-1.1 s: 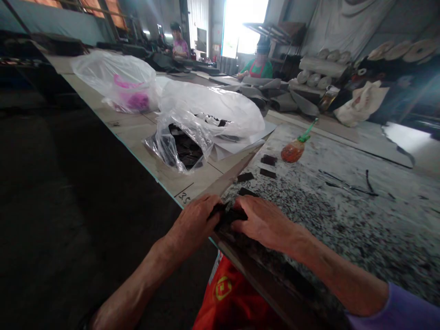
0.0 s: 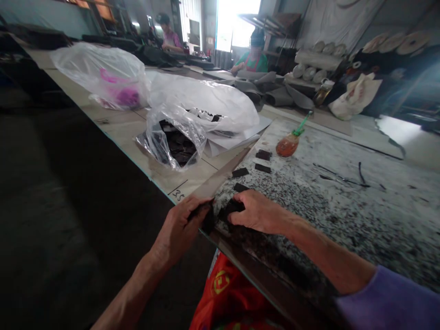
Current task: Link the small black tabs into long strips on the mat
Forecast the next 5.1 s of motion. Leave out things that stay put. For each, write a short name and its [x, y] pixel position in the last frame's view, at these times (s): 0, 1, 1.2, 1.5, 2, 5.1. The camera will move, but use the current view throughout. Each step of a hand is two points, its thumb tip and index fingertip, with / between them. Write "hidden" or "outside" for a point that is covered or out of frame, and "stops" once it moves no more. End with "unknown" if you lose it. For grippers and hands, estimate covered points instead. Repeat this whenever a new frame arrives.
strip of linked black tabs: [197, 212] [202, 221] [194, 214] [198, 231] [208, 233] hidden
bunch of black tabs: [234, 207] [278, 208] [264, 211] [259, 212] [256, 215] hidden
small black tab: [208, 223] [208, 223] [208, 223] [213, 228] [217, 231] hidden
small black tab: [225, 215] [225, 215] [225, 215] [253, 218] hidden hidden
left hand: [209, 206]/[215, 202] [212, 218]/[214, 213] [202, 215]/[202, 208] [208, 229]/[209, 216] [214, 230]/[216, 224] unknown
right hand: [231, 218]/[237, 218] [272, 218]/[272, 214] [261, 223]/[257, 208] [260, 221]/[256, 207] [258, 225]/[255, 211] unknown

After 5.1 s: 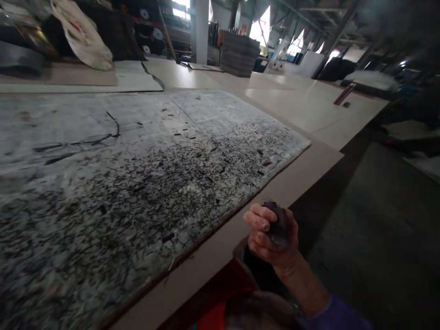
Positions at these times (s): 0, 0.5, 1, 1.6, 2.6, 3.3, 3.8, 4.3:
strip of linked black tabs: hidden hidden [215, 281] [227, 273] [223, 295] [220, 283] [220, 290] [211, 289]
bunch of black tabs: [276, 223] [276, 222] [266, 231] [267, 247] [261, 268] [257, 270] [260, 269] [267, 252]
right hand: [284, 212]/[272, 224] [289, 213]/[275, 224] [255, 233]/[250, 229] [251, 255]/[250, 257] [243, 267]/[243, 279] [247, 252]/[247, 266] [249, 255]/[246, 270] [258, 242]/[250, 250]

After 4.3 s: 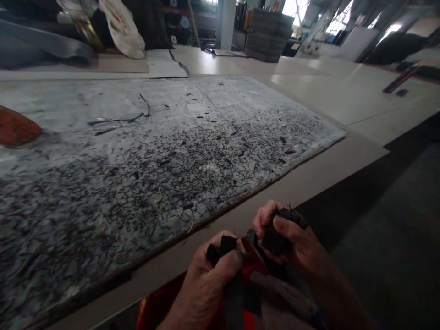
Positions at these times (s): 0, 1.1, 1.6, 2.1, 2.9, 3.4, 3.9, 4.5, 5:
strip of linked black tabs: [224, 251] [224, 277] [220, 261] [216, 248] [208, 257] [207, 252] [205, 253] [203, 259] [201, 259]
bunch of black tabs: [283, 229] hidden hidden hidden hidden hidden [256, 243] [258, 242] [260, 240]
left hand: [247, 249]/[238, 261] [266, 292]/[257, 297] unknown

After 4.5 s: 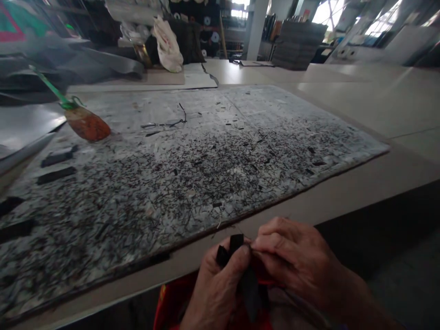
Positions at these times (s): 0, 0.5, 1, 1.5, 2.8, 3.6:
strip of linked black tabs: [234, 251] [233, 250] [232, 266] [221, 253] [223, 278] [211, 254]
left hand: [256, 245]/[254, 252] [254, 245]/[254, 244] [256, 255]/[262, 261] [239, 244]/[244, 248] [238, 267]/[244, 253] [235, 244]/[238, 241]
right hand: [260, 254]/[254, 254] [271, 238]/[271, 244] [255, 250]/[256, 255] [262, 224]/[272, 250] [245, 245]/[241, 254] [250, 239]/[254, 245]

